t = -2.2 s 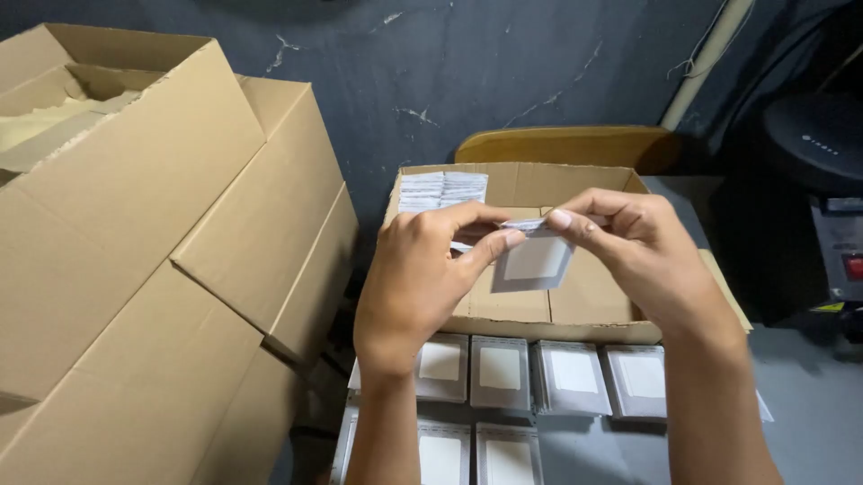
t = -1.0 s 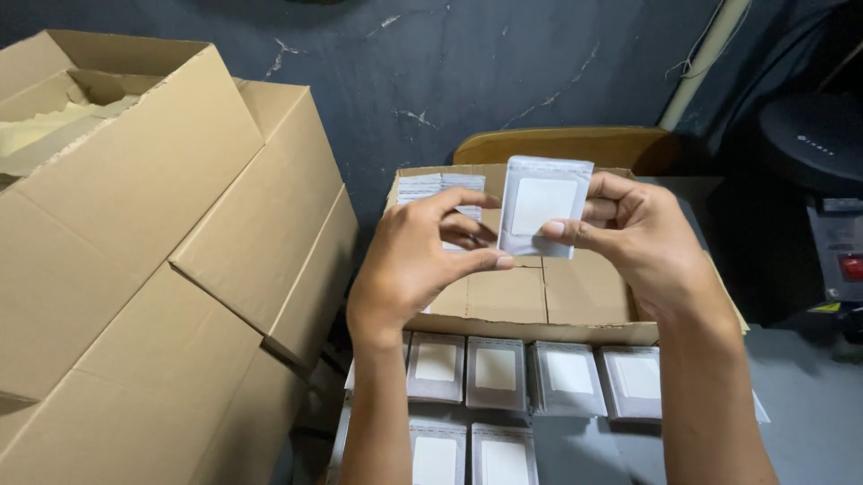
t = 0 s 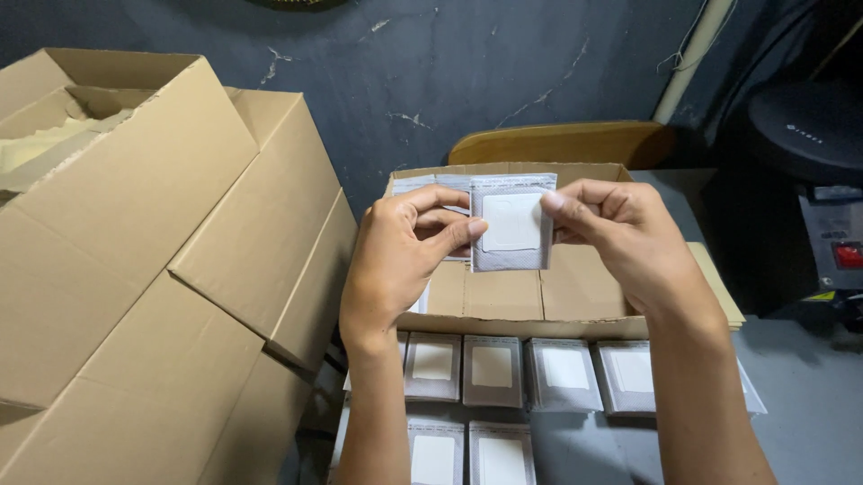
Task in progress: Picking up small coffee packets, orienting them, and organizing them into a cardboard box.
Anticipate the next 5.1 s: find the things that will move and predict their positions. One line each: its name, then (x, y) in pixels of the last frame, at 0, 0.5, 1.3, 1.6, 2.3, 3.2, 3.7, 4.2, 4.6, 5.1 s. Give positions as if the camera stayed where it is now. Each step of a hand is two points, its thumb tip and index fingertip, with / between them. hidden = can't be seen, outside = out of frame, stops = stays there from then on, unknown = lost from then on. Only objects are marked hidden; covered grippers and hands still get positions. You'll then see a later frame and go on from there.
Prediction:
small bunch of white coffee packets: (512, 222) (503, 210) (487, 191) (491, 195) (498, 212) (484, 207) (500, 201) (517, 243) (515, 224) (518, 221)
left hand: (485, 223)/(476, 209) (475, 207)/(468, 196) (475, 178)/(487, 184) (471, 196)/(475, 190) (490, 216)/(480, 194) (476, 207)/(476, 183) (496, 234)/(469, 173) (515, 234)/(509, 219) (515, 241)/(499, 197) (498, 212)/(481, 245)
right hand: (543, 199)/(532, 223) (520, 243)/(516, 205) (500, 211)/(509, 207) (554, 213)/(535, 178) (533, 197)/(530, 190) (514, 228)/(511, 190) (521, 220)/(526, 187) (526, 210)/(523, 209) (527, 213)/(530, 200) (532, 204)/(544, 170)

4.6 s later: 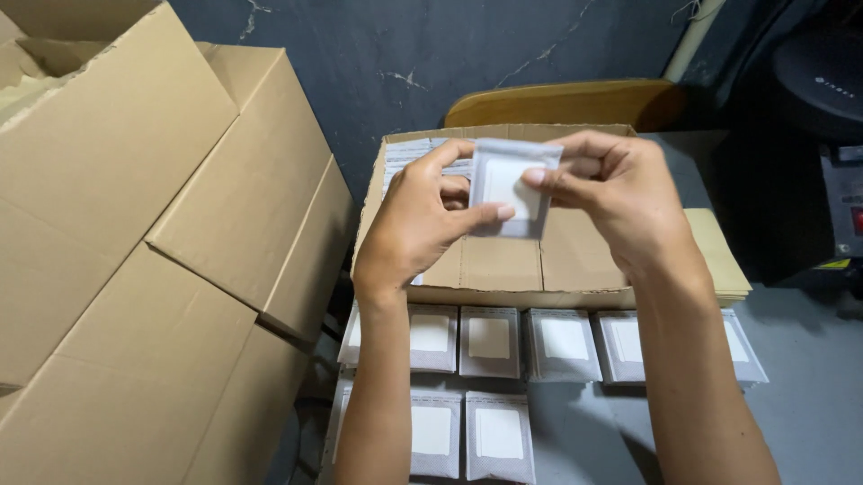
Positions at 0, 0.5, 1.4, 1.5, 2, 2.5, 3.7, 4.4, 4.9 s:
small bunch of white coffee packets: (512, 187) (518, 183) (514, 209) (478, 235) (425, 404) (422, 432) (418, 437) (426, 428) (426, 428)
left hand: (513, 206)/(495, 158) (494, 174)/(476, 211) (424, 304)/(413, 245) (405, 335)/(402, 273) (378, 470)/(367, 441) outside outside outside (384, 470)/(373, 470)
right hand: (527, 175)/(530, 161) (532, 164)/(546, 126) (549, 201)/(533, 170) (489, 235)/(486, 186) (410, 414)/(412, 391) (411, 430)/(425, 420) (429, 475)/(421, 420) (419, 459)/(398, 419) (483, 343)/(459, 302)

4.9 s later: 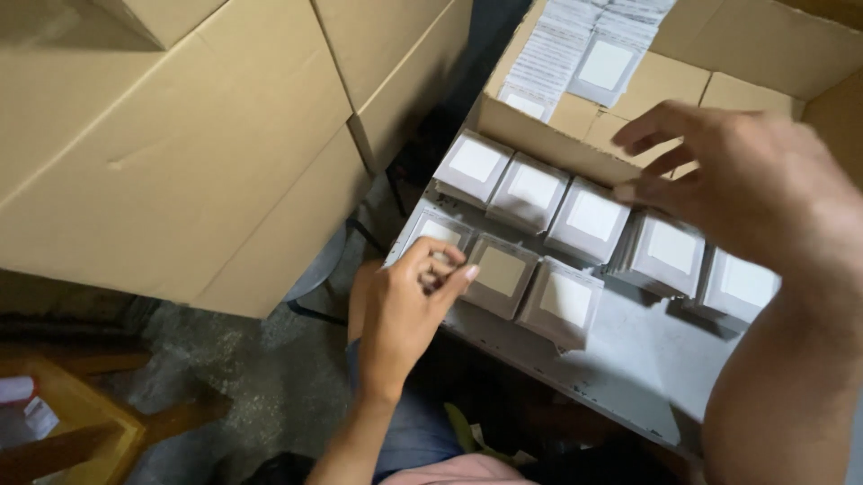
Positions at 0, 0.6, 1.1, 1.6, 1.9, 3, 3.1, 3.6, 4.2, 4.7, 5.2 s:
small bunch of white coffee packets: (604, 67) (604, 67) (604, 67) (604, 67) (600, 64) (674, 55) (693, 64) (751, 58) (719, 61) outside outside
left hand: (476, 271)/(463, 267) (548, 46)/(576, 38) (563, 55)/(577, 21) (550, 50)/(555, 67) (550, 48)/(559, 63) outside/(692, 7) (731, 7)/(716, 13) outside outside (744, 31)/outside (781, 5)/outside
right hand: (634, 194)/(623, 145) (717, 129)/(729, 105) (693, 111)/(706, 94) (636, 72)/(659, 71) (615, 59)/(637, 71) (731, 25)/(732, 9) (765, 5)/outside outside (773, 42)/outside outside (788, 18)/outside

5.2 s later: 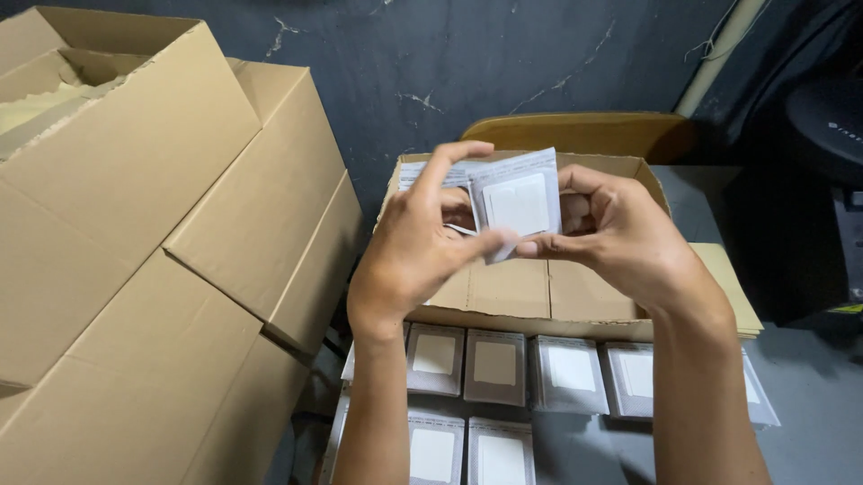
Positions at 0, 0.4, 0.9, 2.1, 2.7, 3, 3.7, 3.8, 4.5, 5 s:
small bunch of white coffee packets: (516, 205) (522, 210) (540, 225) (502, 244) (499, 256) (504, 250) (523, 216) (516, 208) (521, 182) (520, 224)
left hand: (509, 244)/(491, 157) (496, 225)/(495, 170) (514, 230)/(516, 166) (482, 186)/(478, 209) (535, 222)/(511, 221) (513, 208)/(503, 214) (509, 216)/(499, 197) (503, 206)/(496, 186) (501, 246)/(480, 167) (504, 232)/(501, 231)
right hand: (518, 249)/(515, 202) (553, 211)/(535, 227) (547, 224)/(547, 214) (552, 208)/(515, 190) (530, 233)/(527, 230) (524, 241)/(528, 240) (542, 215)/(541, 190) (531, 232)/(531, 202) (555, 211)/(536, 192) (547, 208)/(540, 207)

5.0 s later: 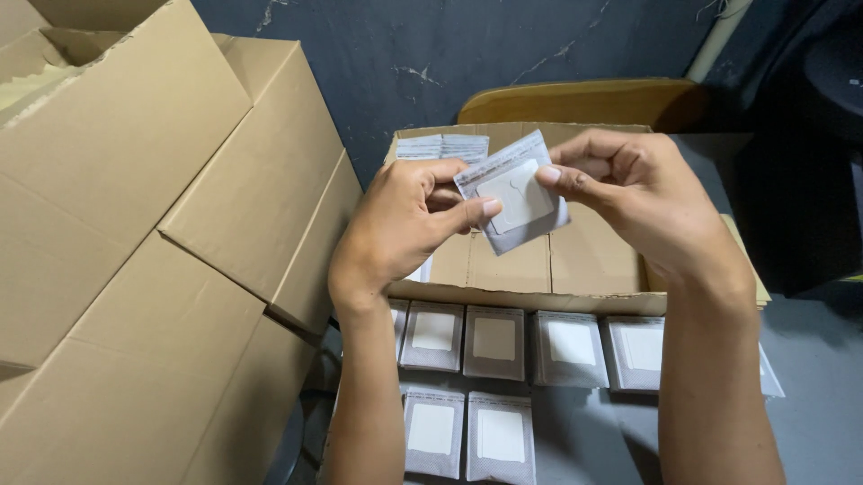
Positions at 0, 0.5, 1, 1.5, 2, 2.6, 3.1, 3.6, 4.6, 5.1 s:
small bunch of white coffee packets: (514, 194) (519, 226) (524, 200) (520, 188) (516, 157) (518, 156) (523, 176) (514, 203) (451, 292) (430, 426)
left hand: (496, 203)/(494, 202) (500, 190)/(497, 214) (512, 197)/(494, 194) (506, 190)/(491, 177) (510, 214)/(499, 151) (506, 216)/(486, 159) (508, 232)/(495, 179) (491, 201)/(456, 221) (408, 355)/(383, 309) (404, 476)/(381, 445)
right hand: (541, 176)/(535, 176) (532, 185)/(528, 191) (529, 190)/(537, 188) (545, 161)/(545, 182) (517, 205)/(515, 165) (522, 217)/(522, 152) (538, 186)/(529, 168) (519, 199)/(525, 175) (472, 302)/(444, 247) (419, 425)/(394, 408)

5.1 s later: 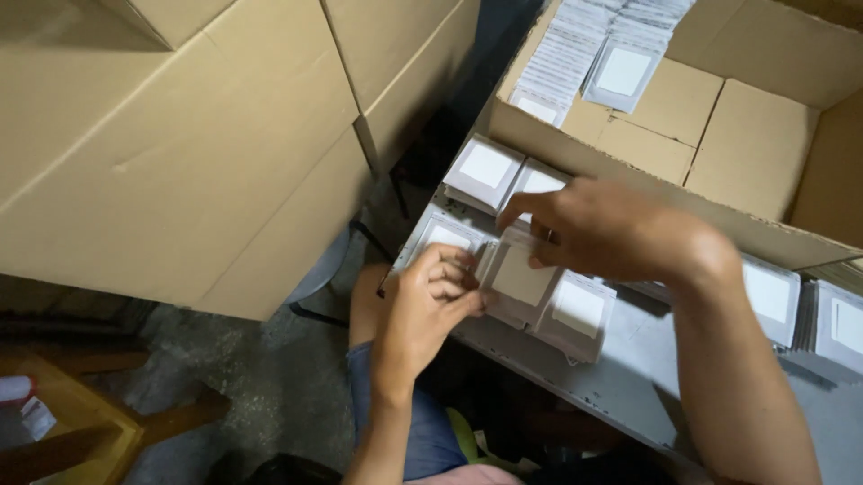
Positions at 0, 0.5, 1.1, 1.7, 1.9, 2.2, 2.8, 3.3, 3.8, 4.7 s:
left hand: (499, 300)/(477, 268) (479, 290)/(468, 274) (487, 296)/(465, 275) (565, 152)/(556, 136) (591, 73)/(593, 74) (573, 57)/(583, 47) (577, 74)/(577, 67) (576, 73)/(584, 59) (574, 76)/(582, 64) (600, 58)/(606, 39)
right hand: (537, 260)/(509, 238) (527, 254)/(519, 236) (534, 233)/(513, 212) (695, 145)/(700, 109) (689, 150)/(696, 114) (656, 151)/(663, 129) (613, 157)/(617, 154) (655, 96)/(660, 96) (644, 94)/(648, 92) (647, 72)/(642, 63)

